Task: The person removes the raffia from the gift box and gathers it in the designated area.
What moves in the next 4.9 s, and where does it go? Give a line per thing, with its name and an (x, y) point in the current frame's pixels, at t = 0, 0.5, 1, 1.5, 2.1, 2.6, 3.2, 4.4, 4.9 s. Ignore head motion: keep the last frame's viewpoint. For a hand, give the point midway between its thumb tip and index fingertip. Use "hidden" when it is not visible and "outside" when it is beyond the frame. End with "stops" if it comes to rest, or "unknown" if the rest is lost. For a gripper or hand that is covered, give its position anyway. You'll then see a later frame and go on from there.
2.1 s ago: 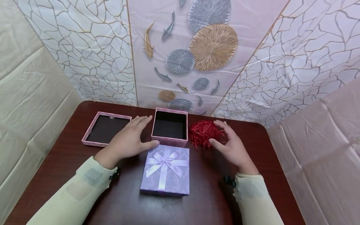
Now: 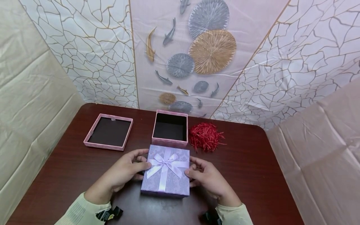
purple gift box lid with ribbon bow: (167, 170) (166, 169) (167, 169) (167, 169) (168, 168) (169, 166) (171, 160) (174, 155) (171, 158)
left hand: (155, 157) (155, 156) (155, 156) (155, 155) (156, 154) (155, 152) (155, 149) (152, 153) (151, 154)
right hand: (189, 164) (189, 163) (190, 164) (190, 163) (192, 162) (194, 160) (196, 161) (200, 160) (200, 161)

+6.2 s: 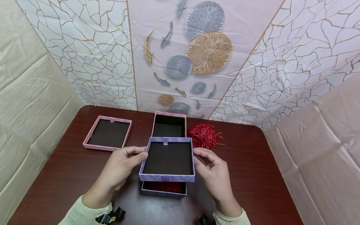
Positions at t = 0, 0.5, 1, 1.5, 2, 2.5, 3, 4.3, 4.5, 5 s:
purple gift box lid with ribbon bow: (168, 159) (165, 158) (155, 155) (141, 153) (121, 155) (105, 161) (96, 165) (86, 170) (86, 170) (83, 169)
left hand: (152, 152) (150, 150) (141, 145) (128, 143) (110, 140) (95, 144) (88, 148) (79, 154) (79, 154) (77, 148)
right hand: (196, 155) (193, 154) (185, 151) (172, 148) (152, 150) (135, 156) (124, 161) (110, 170) (109, 171) (111, 160)

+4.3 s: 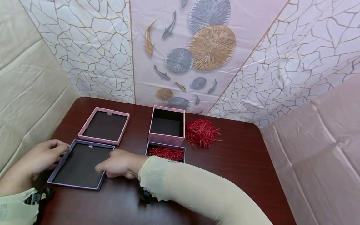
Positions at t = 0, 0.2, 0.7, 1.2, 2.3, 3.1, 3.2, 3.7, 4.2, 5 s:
bunch of red raffia: (166, 155) (166, 155) (166, 155) (166, 155) (166, 155) (166, 155) (166, 155) (166, 155) (152, 173) (155, 177)
left hand: (74, 148) (74, 148) (72, 142) (88, 131) (149, 157) (154, 159) stops
right hand: (107, 165) (106, 165) (109, 155) (116, 145) (147, 158) (157, 163) (156, 165) (157, 169) (156, 171) (158, 181)

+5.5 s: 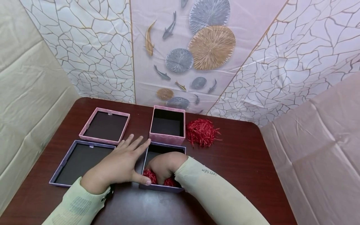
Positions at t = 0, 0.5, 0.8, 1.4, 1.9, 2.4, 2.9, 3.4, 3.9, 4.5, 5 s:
bunch of red raffia: (156, 178) (156, 177) (156, 175) (158, 172) (164, 169) (169, 161) (177, 153) (190, 142) (204, 145) (208, 155) (205, 161)
right hand: (160, 183) (160, 180) (160, 178) (161, 172) (165, 165) (169, 155) (177, 149) (193, 139) (208, 141) (212, 147) (209, 153)

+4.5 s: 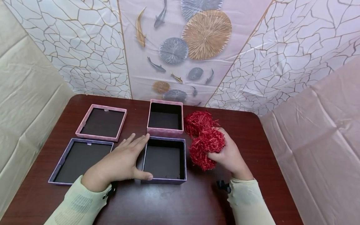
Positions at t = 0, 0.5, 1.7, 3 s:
bunch of red raffia: (206, 148) (204, 154) (202, 161) (203, 163)
right hand: (211, 140) (208, 146) (207, 157) (207, 158)

